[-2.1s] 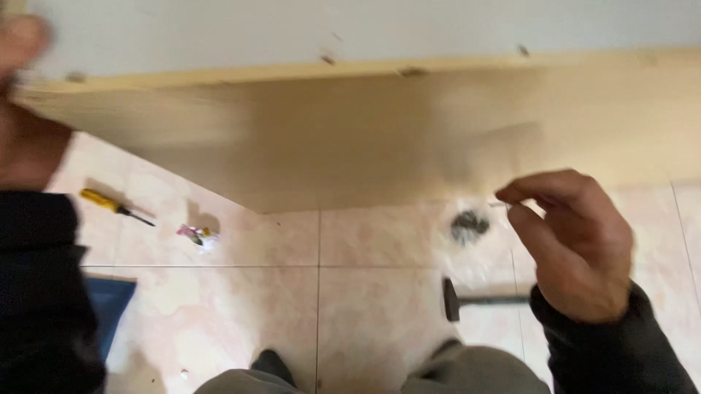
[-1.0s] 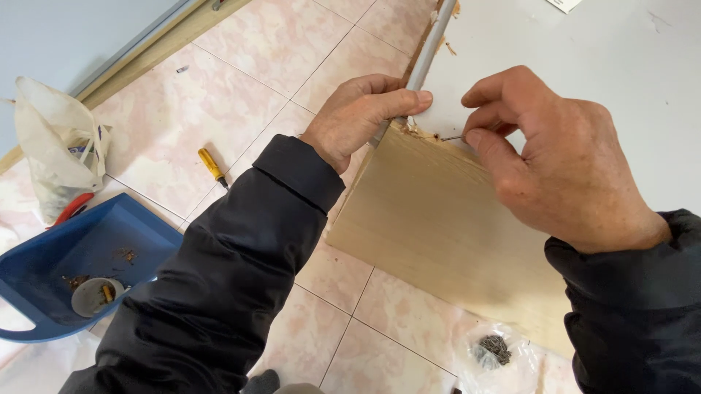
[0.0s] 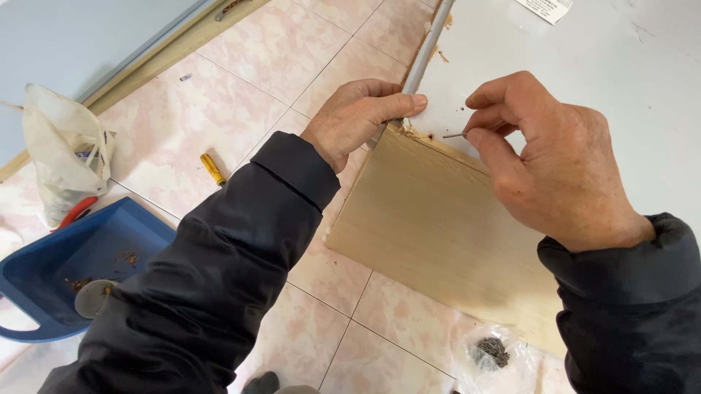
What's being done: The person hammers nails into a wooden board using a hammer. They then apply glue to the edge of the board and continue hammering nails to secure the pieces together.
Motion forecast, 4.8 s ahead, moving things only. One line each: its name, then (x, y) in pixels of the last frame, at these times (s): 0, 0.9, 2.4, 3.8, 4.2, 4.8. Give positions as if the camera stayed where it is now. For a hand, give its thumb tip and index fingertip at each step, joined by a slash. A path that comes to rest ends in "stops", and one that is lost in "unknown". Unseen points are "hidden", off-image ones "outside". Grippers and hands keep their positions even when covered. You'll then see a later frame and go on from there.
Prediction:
thin metal nail: (455, 136) (472, 128) hidden hidden hidden (465, 134)
left hand: (415, 102)/(412, 104) (409, 99)/(408, 101) (428, 140)/(424, 147) unknown
right hand: (483, 137)/(480, 106) (500, 134)/(479, 127) (501, 377)/(487, 362) (511, 349)/(512, 349) (519, 357)/(520, 348) outside/(484, 391)

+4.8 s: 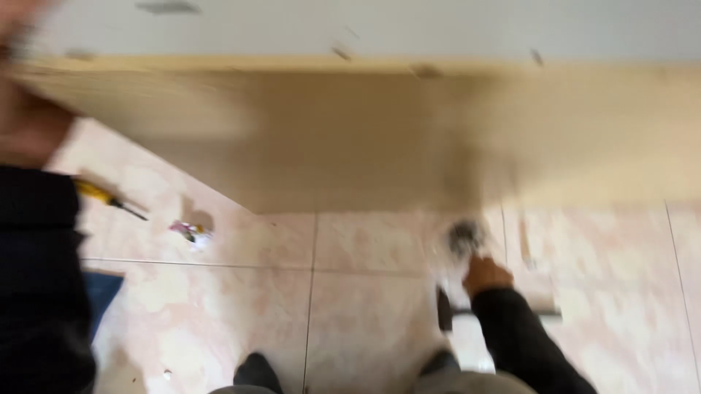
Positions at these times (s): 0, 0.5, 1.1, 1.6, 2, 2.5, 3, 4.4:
thin metal nail: hidden hidden hidden (91, 31) (86, 24) (95, 29) (86, 25) (393, 38)
right hand: (472, 275)/(476, 267) (462, 237)/(449, 219) (166, 39)/(131, 8) (111, 15)/outside (109, 22)/outside (114, 16)/(89, 7) (125, 14)/(62, 2) (426, 21)/(412, 20)

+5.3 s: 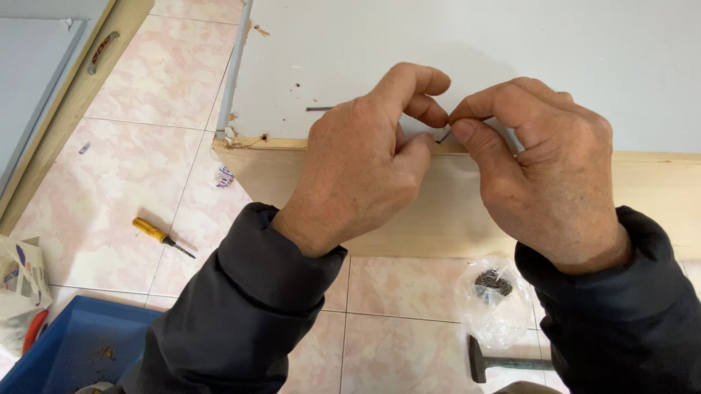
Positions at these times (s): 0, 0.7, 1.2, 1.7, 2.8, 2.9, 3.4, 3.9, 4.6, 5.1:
thin metal nail: (445, 135) (447, 120) (449, 119) (450, 114) (442, 132) (448, 126) (444, 125) (436, 129) stops
dark metal hammer: (506, 362) (506, 362) (506, 362) hidden (490, 372) (520, 365) (627, 186) (546, 142) (558, 132) (549, 139)
left hand: (413, 146)/(437, 89) (435, 129)/(437, 81) (436, 132)/(437, 81) (440, 128)/(438, 85) (421, 130)/(418, 90) (436, 140)/(432, 100) (431, 136)/(428, 100) (425, 139)/(420, 105) (420, 142)/(419, 99) (423, 137)/(408, 94)
right hand: (469, 127)/(460, 130) (474, 122)/(449, 111) (474, 321)/(460, 310) unknown

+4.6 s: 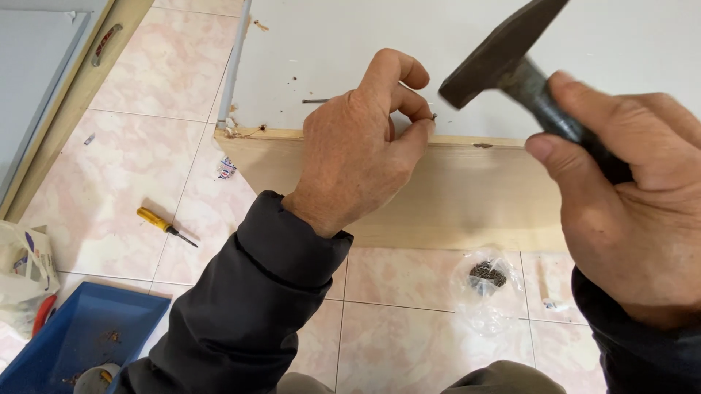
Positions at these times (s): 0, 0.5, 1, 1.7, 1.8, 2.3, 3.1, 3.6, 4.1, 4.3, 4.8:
thin metal nail: (433, 118) (432, 118) (431, 122) (424, 124) (426, 124) (420, 128) (413, 118) (413, 118) (411, 123) stops
dark metal hammer: (549, 111) (541, 117) (545, 106) (540, 105) (571, 94) (585, 101) (538, 109) (582, 84) (552, 95) (522, 119) (509, 129)
left hand: (418, 128)/(417, 84) (421, 123)/(406, 80) (420, 129)/(407, 90) (414, 126)/(405, 97) (413, 127)/(407, 98) (406, 131)/(404, 106) (417, 131)/(420, 122) (419, 129)/(422, 127) stops
right hand: (541, 134)/(566, 87) (534, 141)/(557, 94) (538, 134)/(564, 89) (551, 125)/(568, 90) (566, 128)/(590, 81) (577, 139)/(595, 98) (565, 181)/(566, 94) (601, 166)/(602, 74) (590, 165)/(585, 81) (580, 171)/(569, 95) (571, 183)/(562, 102)

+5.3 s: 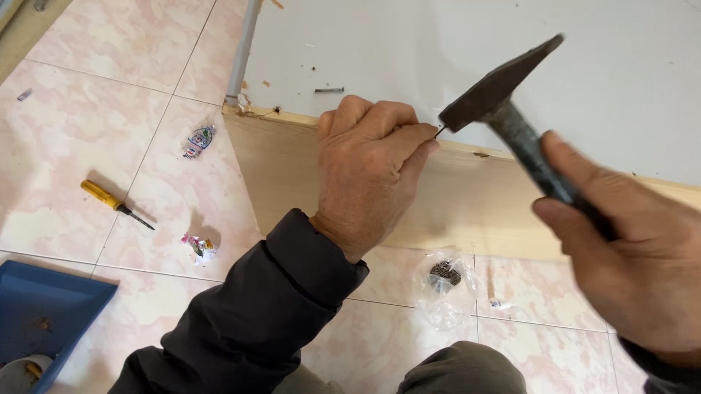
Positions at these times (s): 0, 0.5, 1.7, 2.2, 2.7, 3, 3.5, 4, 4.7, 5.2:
thin metal nail: (329, 90) (329, 90) (329, 90) (329, 90) (329, 90) (329, 90) (329, 90) (418, 122) (365, 82) (317, 45)
thin metal nail: (439, 131) (452, 137) stops
dark metal hammer: (531, 155) (576, 131) (672, 108) (602, 141) (559, 153) (530, 173) (584, 215) (491, 257) (469, 253) (459, 255)
left hand: (432, 139)/(435, 136) (420, 139)/(420, 147) (407, 138)/(411, 148) (405, 138)/(411, 149) (408, 142)/(413, 150) (413, 140)/(418, 146) (366, 117)/(375, 98) (402, 126)/(405, 117) (325, 61)/(326, 56) (297, 70)/(329, 38)
right hand: (553, 209)/(557, 146) (596, 193)/(616, 123) (610, 216)/(609, 222) (591, 207)/(600, 132) (567, 216)/(570, 147) (558, 217)/(566, 147) (566, 277)/(580, 222) (492, 306)/(491, 261) (474, 301)/(472, 262) (466, 301)/(462, 263)

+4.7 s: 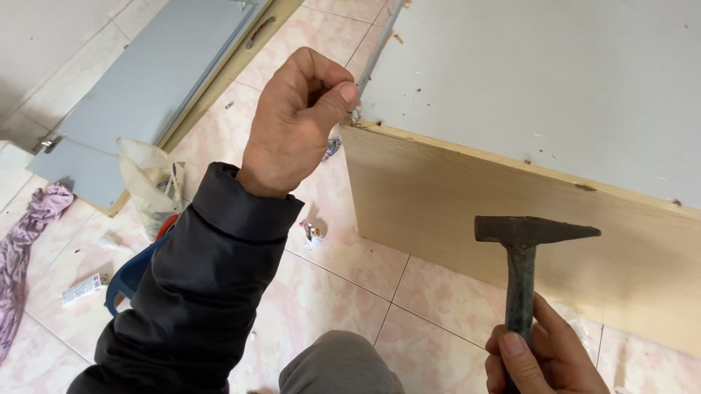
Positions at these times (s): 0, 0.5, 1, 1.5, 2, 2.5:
thin metal nail: (383, 109) (351, 84) (372, 103) (393, 115) (395, 119) hidden
dark metal hammer: (520, 289) (510, 290) (503, 291) (495, 290) (492, 294) (486, 296)
left hand: (351, 95)/(350, 92) (333, 101)/(354, 79) (355, 103)/(364, 82) (381, 116)/(389, 101) (380, 118)/(386, 111) (378, 121)/(383, 116)
right hand: (515, 340)/(525, 301) (507, 339)/(516, 301) (501, 340)/(510, 303) (494, 340)/(505, 303) (494, 343)/(503, 307) (489, 342)/(496, 308)

